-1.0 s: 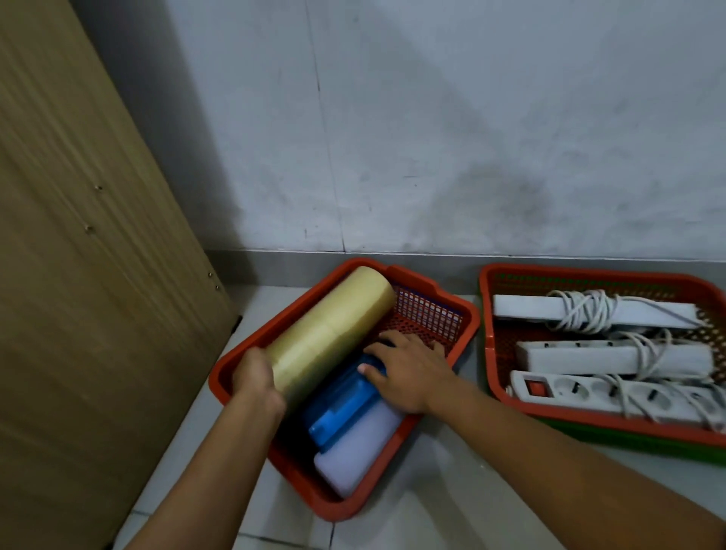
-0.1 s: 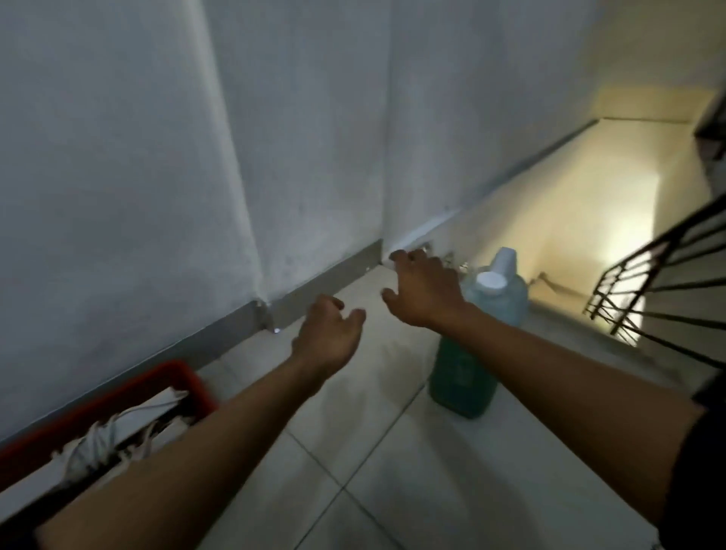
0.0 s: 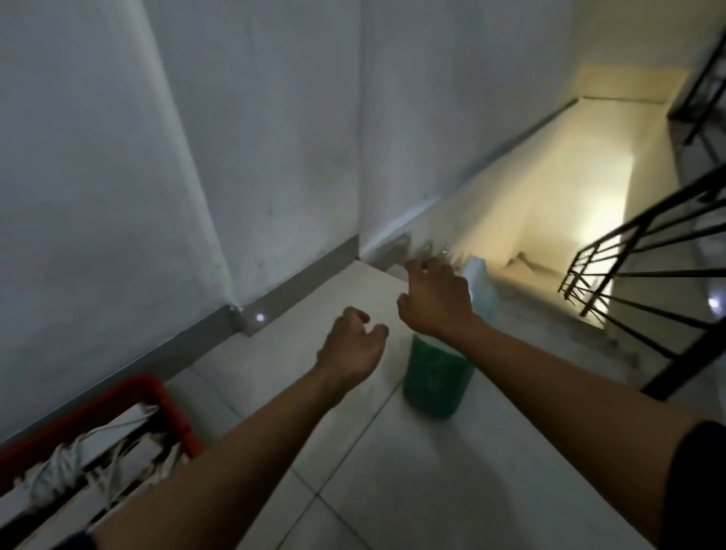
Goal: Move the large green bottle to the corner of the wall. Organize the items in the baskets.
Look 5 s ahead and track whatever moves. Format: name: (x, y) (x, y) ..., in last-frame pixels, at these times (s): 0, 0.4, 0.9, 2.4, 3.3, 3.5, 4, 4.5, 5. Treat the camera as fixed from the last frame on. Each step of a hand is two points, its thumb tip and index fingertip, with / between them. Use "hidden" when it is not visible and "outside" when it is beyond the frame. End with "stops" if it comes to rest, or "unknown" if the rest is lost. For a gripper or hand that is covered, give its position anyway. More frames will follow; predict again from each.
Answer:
large jug of green liquid: (442, 357) (442, 357) (446, 344) (208, 349) (211, 319) stops
red basket with green base: (96, 465) (96, 465) (96, 465) (96, 465) (64, 503) (90, 502) (85, 489) (94, 478) (95, 479)
left hand: (384, 318)/(366, 311) (485, 290)/(448, 280) (497, 313)/(467, 300) (125, 288)/(132, 271) outside outside outside outside outside
right hand: (398, 293)/(409, 263) (476, 270)/(454, 247) (469, 279)/(458, 281) (180, 275)/(173, 271) (88, 544)/(79, 494) outside outside/(84, 545) outside/(79, 525) outside

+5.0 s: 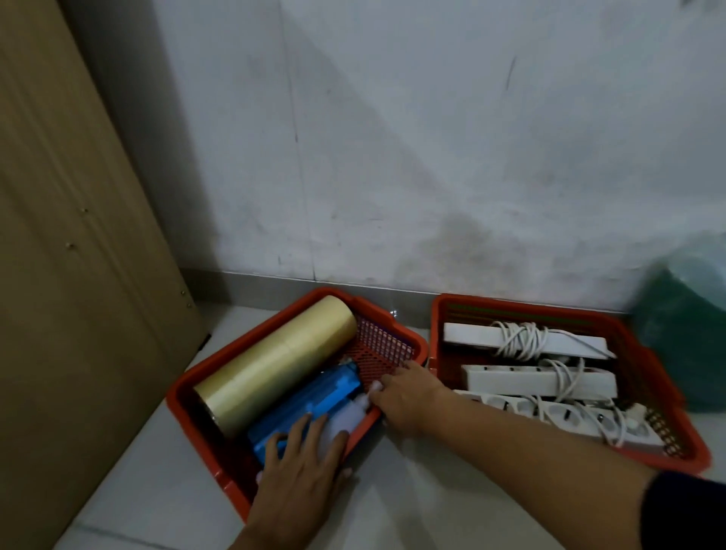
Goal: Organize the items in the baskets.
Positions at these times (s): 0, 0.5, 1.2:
red basket with blue base: (297, 397) (305, 376) (331, 356)
left hand: (345, 450)/(331, 459) (262, 442)/(272, 431) (268, 405)/(281, 390)
right hand: (390, 420)/(368, 385) (323, 436)/(328, 407) (327, 411)/(343, 402)

